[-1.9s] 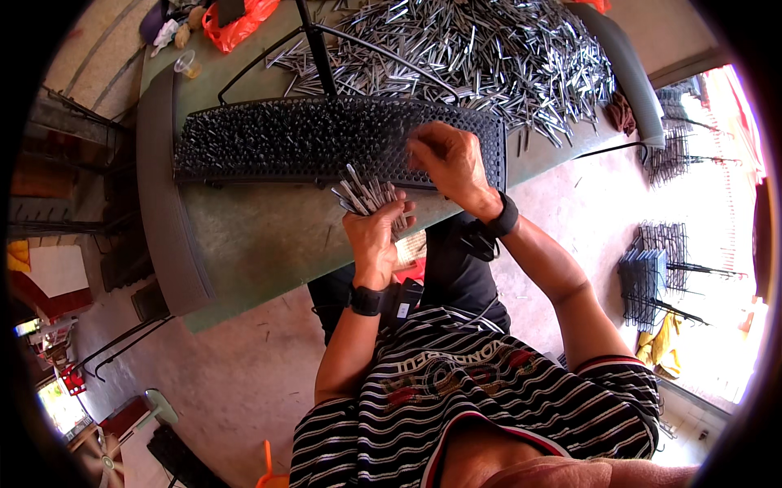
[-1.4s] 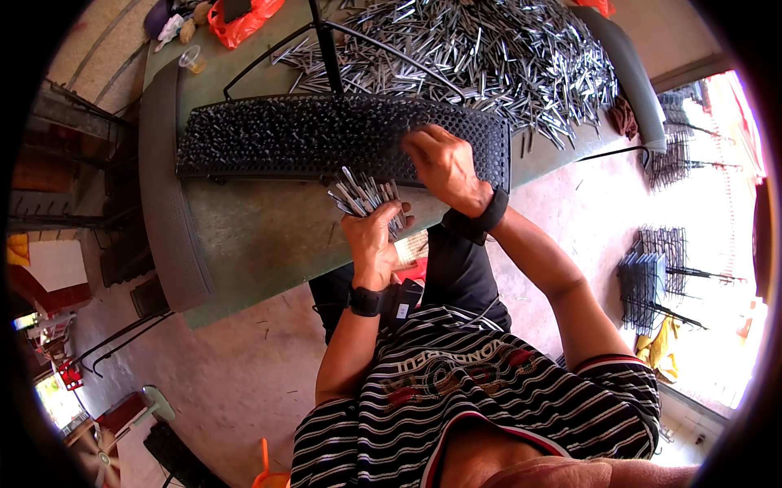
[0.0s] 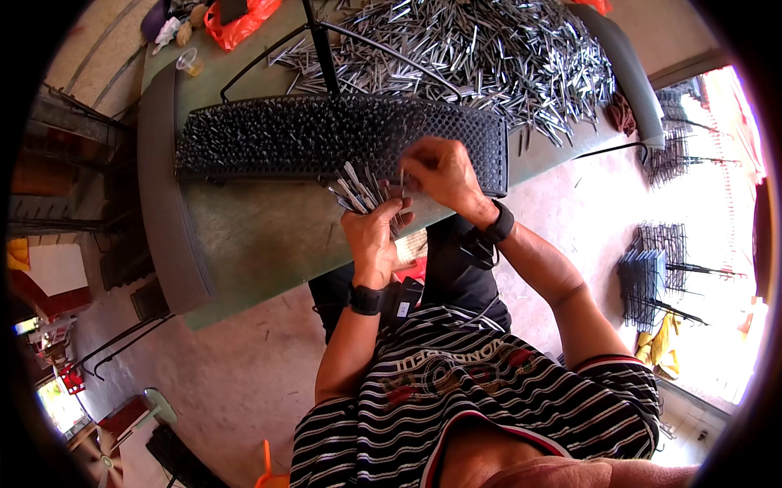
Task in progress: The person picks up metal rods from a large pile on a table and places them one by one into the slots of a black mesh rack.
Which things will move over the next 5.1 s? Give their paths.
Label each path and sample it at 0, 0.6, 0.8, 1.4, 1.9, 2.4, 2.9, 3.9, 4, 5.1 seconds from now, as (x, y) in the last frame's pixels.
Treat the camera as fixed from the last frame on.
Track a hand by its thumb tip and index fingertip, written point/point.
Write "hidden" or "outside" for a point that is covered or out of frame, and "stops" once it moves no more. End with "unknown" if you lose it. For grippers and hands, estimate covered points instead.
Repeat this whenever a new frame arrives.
bunch of metal rods: (369, 196) (360, 203) (361, 202) (358, 203) (361, 204) (357, 205) (357, 206) (394, 181) (395, 181) (391, 186)
left hand: (397, 199)/(389, 187) (389, 202)/(379, 189) (392, 201)/(382, 189) (388, 203)/(379, 193) (389, 201)/(380, 191) (386, 204)/(376, 195) (388, 205)/(380, 199) (423, 186)/(419, 180) (423, 185)/(419, 181) (418, 191)/(413, 181)
right hand: (405, 165)/(407, 161) (401, 153)/(401, 150) (392, 181)/(396, 176) (392, 158)/(394, 151) (404, 157)/(403, 153) (390, 160)/(392, 149) (398, 170)/(392, 158) (450, 100)/(456, 95) (450, 100)/(455, 95) (445, 110)/(447, 107)

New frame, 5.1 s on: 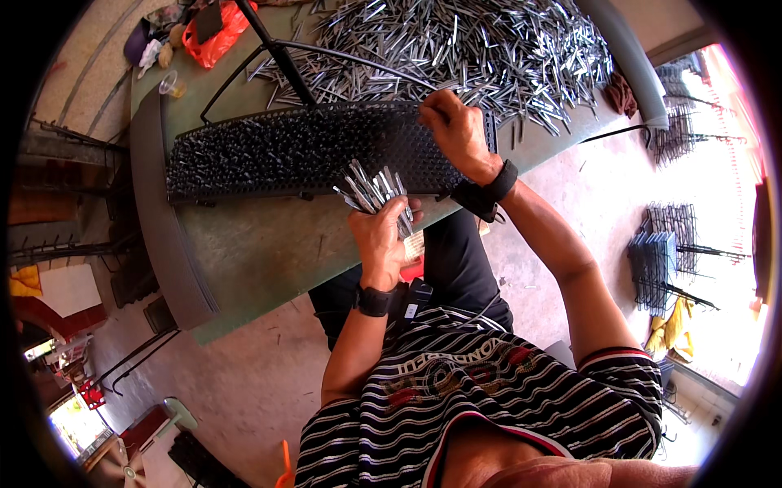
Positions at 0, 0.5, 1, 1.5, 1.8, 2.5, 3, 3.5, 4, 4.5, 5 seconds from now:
right hand: (425, 110)/(427, 106) (411, 157)/(414, 162) (417, 112)/(420, 109) (406, 170)/(408, 169) (421, 115)/(424, 108) (414, 122)/(416, 117) (415, 131)/(414, 130) (410, 127)/(412, 123) (408, 154)/(411, 153) (408, 132)/(407, 128) (404, 164)/(405, 165)

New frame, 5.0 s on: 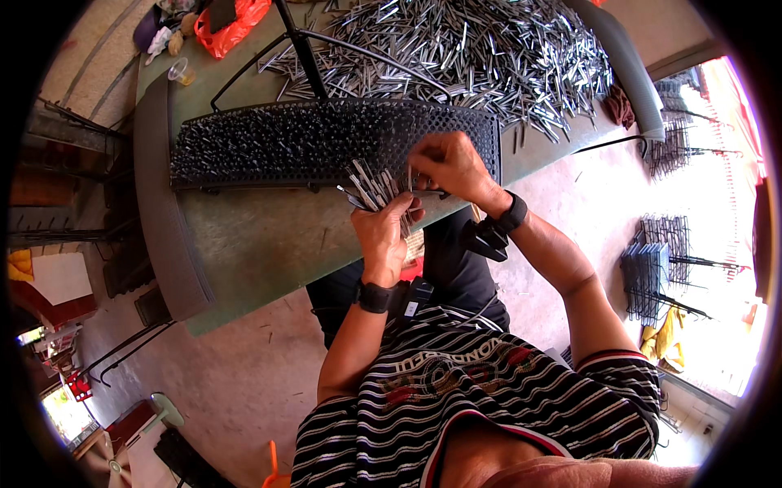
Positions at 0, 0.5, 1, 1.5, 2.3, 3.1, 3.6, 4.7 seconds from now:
right hand: (413, 161)/(413, 162) (416, 131)/(414, 125) (406, 154)/(408, 152) (402, 141)/(404, 137) (408, 145)/(409, 140) (397, 173)/(402, 168) (404, 147)/(404, 143) (391, 165)/(391, 158)

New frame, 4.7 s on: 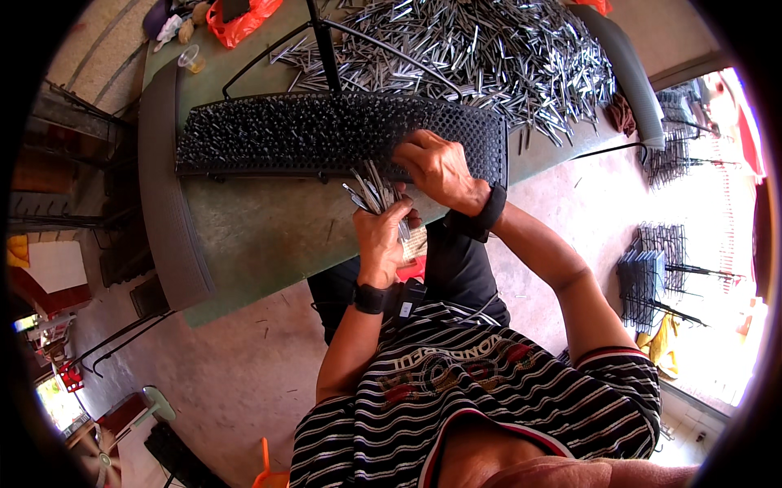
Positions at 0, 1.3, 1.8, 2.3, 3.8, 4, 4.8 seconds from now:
bunch of metal rods: (378, 196) (368, 207) (356, 205) (303, 217) (401, 175) (409, 174) (398, 196)
left hand: (409, 199)/(402, 188) (391, 203)/(388, 196) (384, 202)/(379, 195) (319, 201)/(299, 194) (435, 174)/(426, 167) (443, 176)/(434, 166) (427, 199)/(421, 187)
right hand: (402, 158)/(403, 151) (409, 145)/(408, 142) (401, 196)/(386, 179) (407, 176)/(406, 167) (449, 134)/(447, 130) (459, 127)/(458, 127) (458, 119)/(455, 115)

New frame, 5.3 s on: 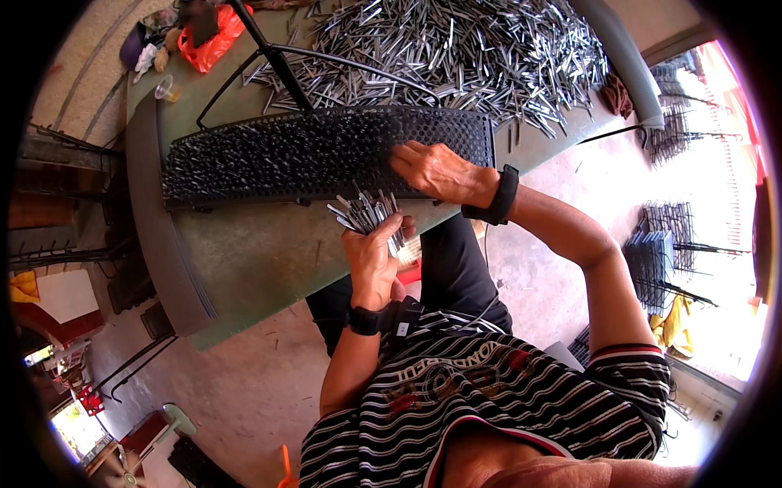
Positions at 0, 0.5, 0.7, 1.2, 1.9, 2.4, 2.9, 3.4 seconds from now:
bunch of metal rods: (367, 216) (369, 208) (383, 198) (392, 193) stops
left hand: (398, 215)/(391, 207) (401, 207)/(392, 198) (415, 199)/(407, 190) (424, 193)/(418, 185) stops
right hand: (411, 179)/(410, 167) (415, 165)/(407, 159) (470, 104)/(469, 101) (459, 109)/(459, 107) (472, 106)/(474, 102) (445, 139)/(445, 133) (479, 104)/(481, 96) (467, 113)/(468, 111)

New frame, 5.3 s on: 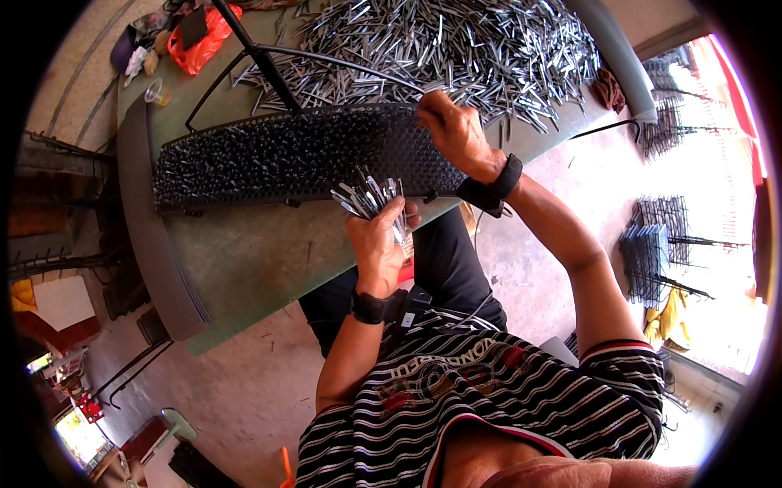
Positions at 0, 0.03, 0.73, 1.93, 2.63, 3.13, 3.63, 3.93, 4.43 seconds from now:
left hand: (402, 199)/(395, 189) (402, 199)/(394, 189) (405, 199)/(396, 189) (403, 200)/(395, 190) (400, 200)/(391, 187) (406, 207)/(399, 190) (398, 207)/(398, 199) (408, 211)/(408, 208) (398, 212)/(397, 209)
right hand: (423, 114)/(424, 110) (423, 116)/(424, 112) (417, 139)/(418, 136) (415, 128)/(417, 123) (407, 121)/(408, 115) (417, 121)/(422, 109) (395, 162)/(395, 156) (398, 169)/(398, 168) (404, 126)/(404, 119)

